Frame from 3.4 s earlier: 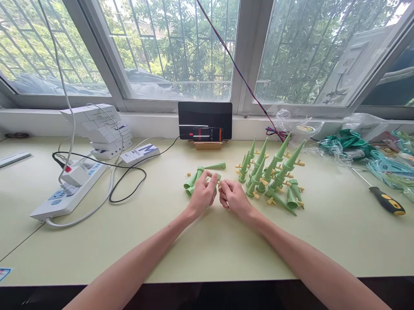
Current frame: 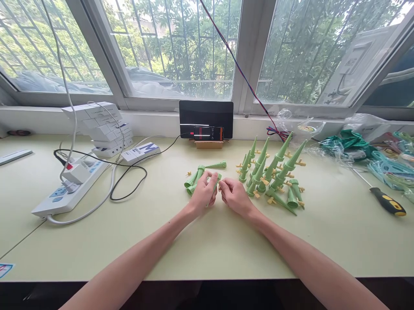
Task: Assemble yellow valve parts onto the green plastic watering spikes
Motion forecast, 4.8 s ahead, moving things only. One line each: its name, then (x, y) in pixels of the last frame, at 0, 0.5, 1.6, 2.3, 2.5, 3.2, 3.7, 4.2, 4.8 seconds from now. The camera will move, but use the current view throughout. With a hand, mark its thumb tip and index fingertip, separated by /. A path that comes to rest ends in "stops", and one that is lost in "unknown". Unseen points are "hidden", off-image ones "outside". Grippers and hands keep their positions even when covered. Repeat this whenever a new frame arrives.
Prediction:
green plastic watering spike: (215, 187) (216, 183) (213, 202) stops
left hand: (218, 173)/(216, 182) (220, 173)/(219, 177) (216, 183)/(216, 189) (221, 179)/(219, 186) (223, 182)/(220, 190) (224, 186)/(220, 194) (222, 185)/(224, 189) (223, 185)/(223, 187) (221, 180)/(223, 184)
right hand: (219, 181)/(222, 193) (221, 179)/(222, 190) (226, 178)/(224, 183) (227, 183)/(220, 181) (228, 184)/(222, 189) (228, 184)/(225, 186) (225, 178)/(220, 178) stops

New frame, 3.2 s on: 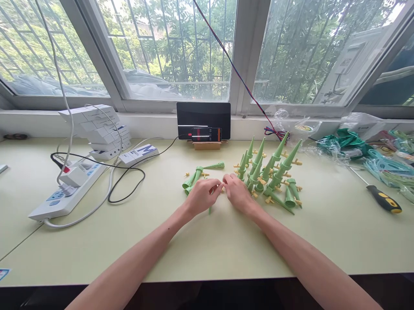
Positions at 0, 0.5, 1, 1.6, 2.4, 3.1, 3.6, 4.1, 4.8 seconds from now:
green plastic watering spike: (211, 204) (211, 204) (211, 204) (211, 204) (211, 204) (208, 192) (210, 189) stops
left hand: (222, 186)/(218, 195) (219, 186)/(222, 189) (221, 186)/(221, 188) (218, 181)/(221, 185) (217, 179)/(218, 184) (216, 183)/(216, 186) (215, 186)/(216, 186) (215, 182)/(215, 183) (215, 181)/(215, 183)
right hand: (226, 184)/(223, 186) (223, 178)/(218, 179) (222, 179)/(219, 181) (221, 178)/(220, 179) (220, 178)/(220, 181) (220, 180)/(222, 183) (220, 181)/(221, 183) (219, 181)/(220, 184) (219, 182)/(218, 185)

